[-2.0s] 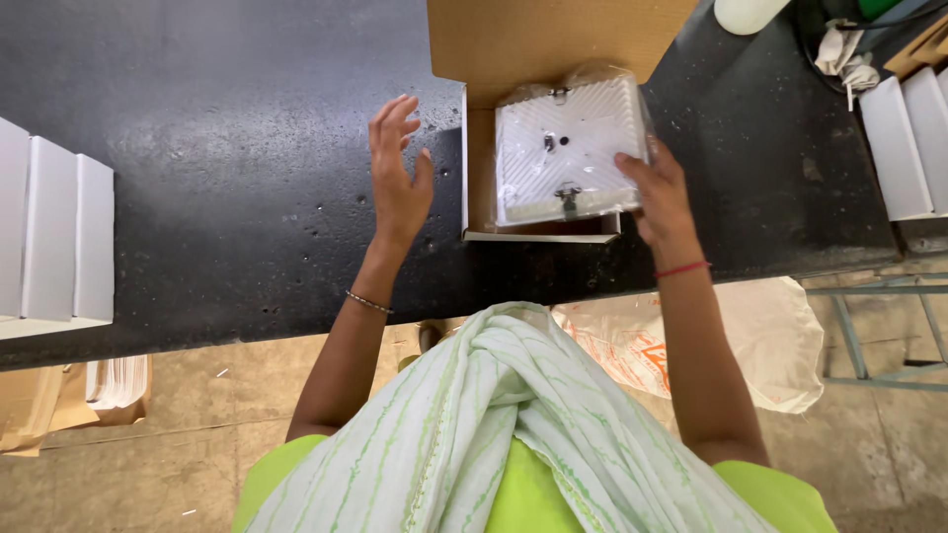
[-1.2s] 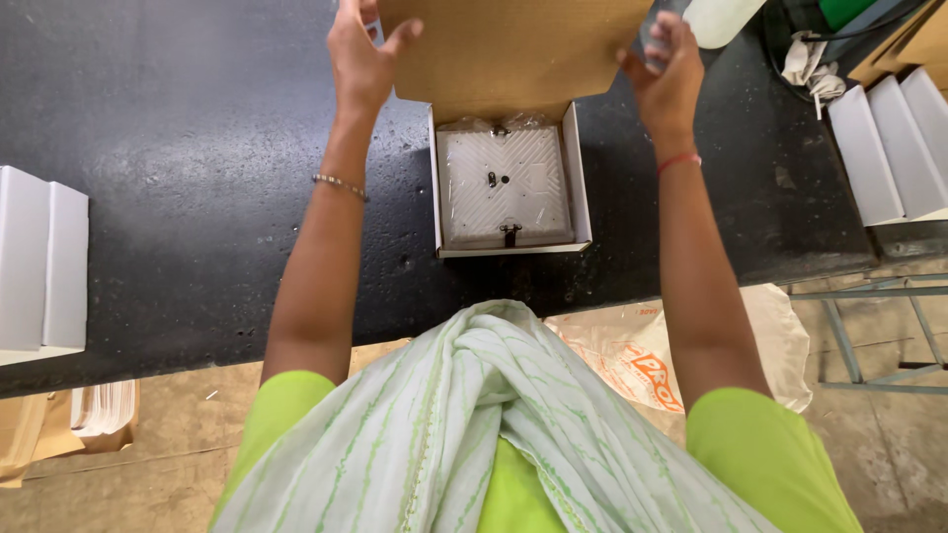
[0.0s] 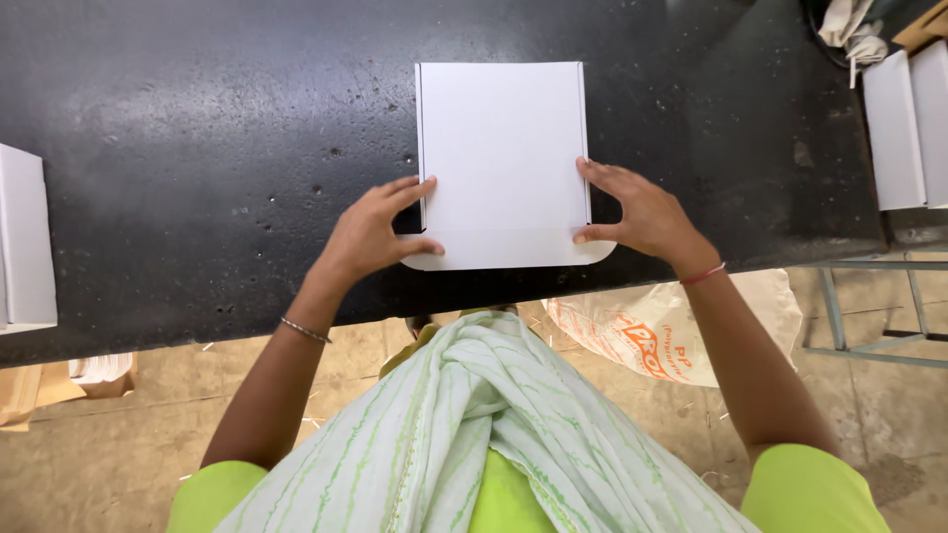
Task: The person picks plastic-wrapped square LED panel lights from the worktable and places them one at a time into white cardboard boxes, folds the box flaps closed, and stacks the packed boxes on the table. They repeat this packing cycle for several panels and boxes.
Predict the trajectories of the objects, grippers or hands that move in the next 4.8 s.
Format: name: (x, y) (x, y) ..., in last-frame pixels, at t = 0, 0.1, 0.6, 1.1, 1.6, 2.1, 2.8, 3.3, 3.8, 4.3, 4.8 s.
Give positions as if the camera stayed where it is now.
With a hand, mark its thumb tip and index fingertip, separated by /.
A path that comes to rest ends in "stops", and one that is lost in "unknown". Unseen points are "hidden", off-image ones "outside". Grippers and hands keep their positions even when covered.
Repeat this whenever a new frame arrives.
white cardboard box: (502, 160) (502, 157) (501, 163) (496, 90) (497, 80) (501, 77) (500, 81) (497, 75) (499, 78) (499, 87) (495, 88)
left hand: (439, 252)/(431, 182) (443, 254)/(434, 180) (428, 238)/(395, 154) (402, 40)/(375, 20) outside outside outside (376, 36)/outside (363, 39)/outside (373, 51)/outside (401, 93)/(379, 78)
right hand: (576, 238)/(580, 163) (574, 241)/(581, 164) (591, 231)/(605, 153) (626, 50)/(644, 14) outside (645, 14)/outside (637, 38)/outside (638, 40)/outside (631, 49)/(640, 6) (625, 52)/(640, 10) (606, 104)/(615, 83)

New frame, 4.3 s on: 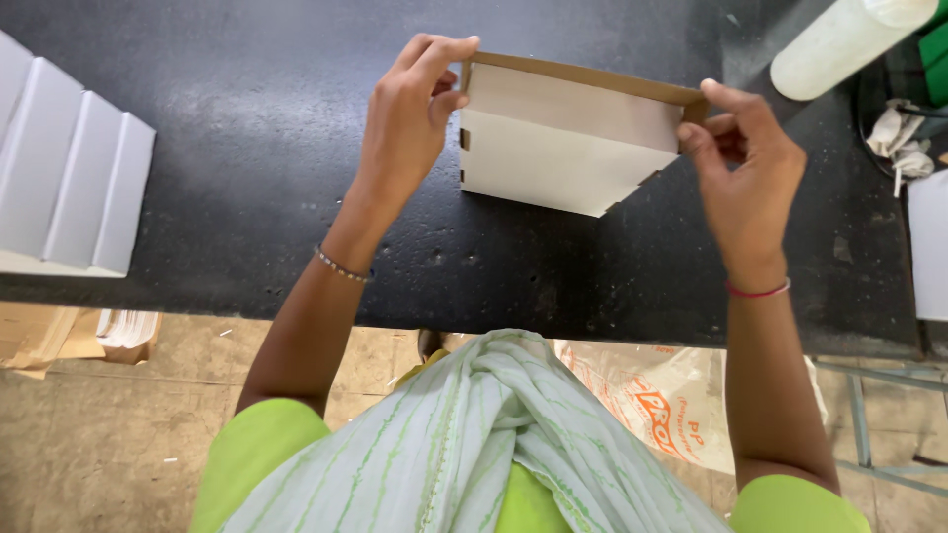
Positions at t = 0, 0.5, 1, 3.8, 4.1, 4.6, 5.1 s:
left hand: (463, 90)/(472, 39) (479, 129)/(462, 113) unknown
right hand: (685, 127)/(705, 93) (661, 169)/(672, 152) (687, 148)/(680, 140) (106, 109)/(71, 61) (380, 291)/(381, 272) (435, 343)/(445, 326) (576, 322)/(573, 308)

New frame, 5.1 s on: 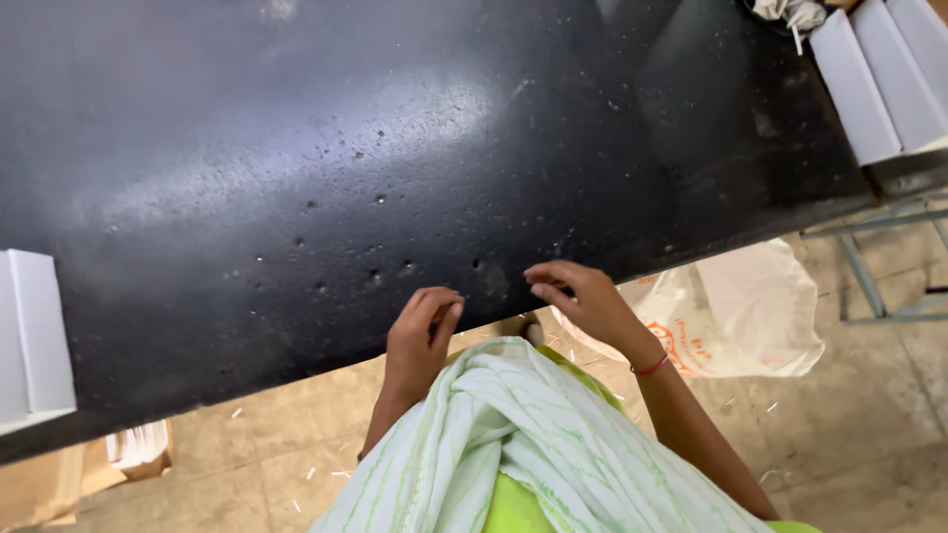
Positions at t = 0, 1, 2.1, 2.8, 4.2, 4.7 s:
left hand: (456, 307)/(455, 300) (362, 171)/(309, 157) (368, 179)/(333, 171) (370, 175)/(333, 169) (376, 169)/(342, 164) (377, 169)/(345, 164)
right hand: (536, 291)/(530, 277) (457, 66)/(448, 71) outside outside outside outside

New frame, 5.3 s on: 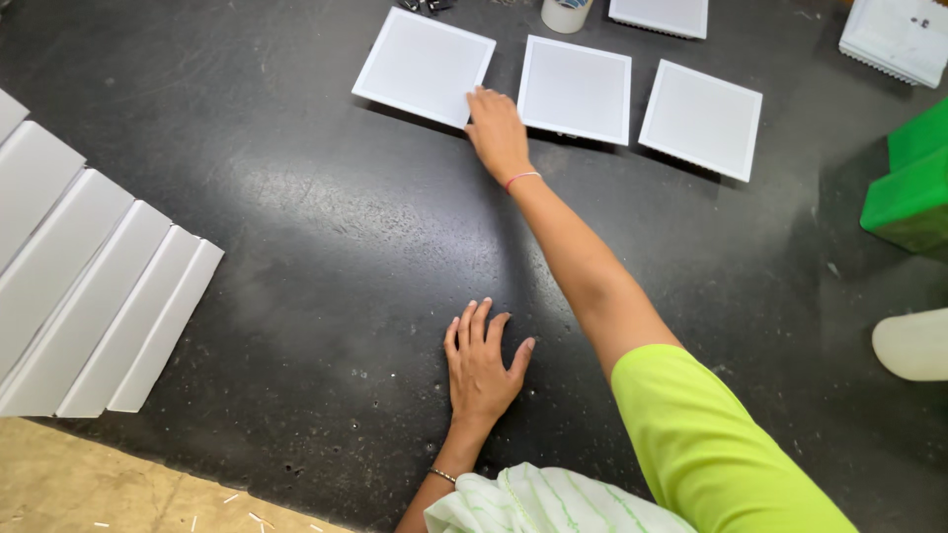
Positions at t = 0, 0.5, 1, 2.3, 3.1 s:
white square LED panel: (576, 90) (572, 107) (517, 305) (532, 289) (486, 317)
white square LED panel: (701, 120) (701, 120) (701, 120) (717, 386) (693, 415)
left hand: (529, 342)/(503, 315) (522, 336)/(481, 296) (463, 335)/(433, 297) (484, 314)/(452, 271) (414, 345)/(396, 307)
right hand: (469, 122)/(469, 94) (541, 149)/(533, 115) (600, 186)/(607, 159) (683, 427)/(687, 389) outside

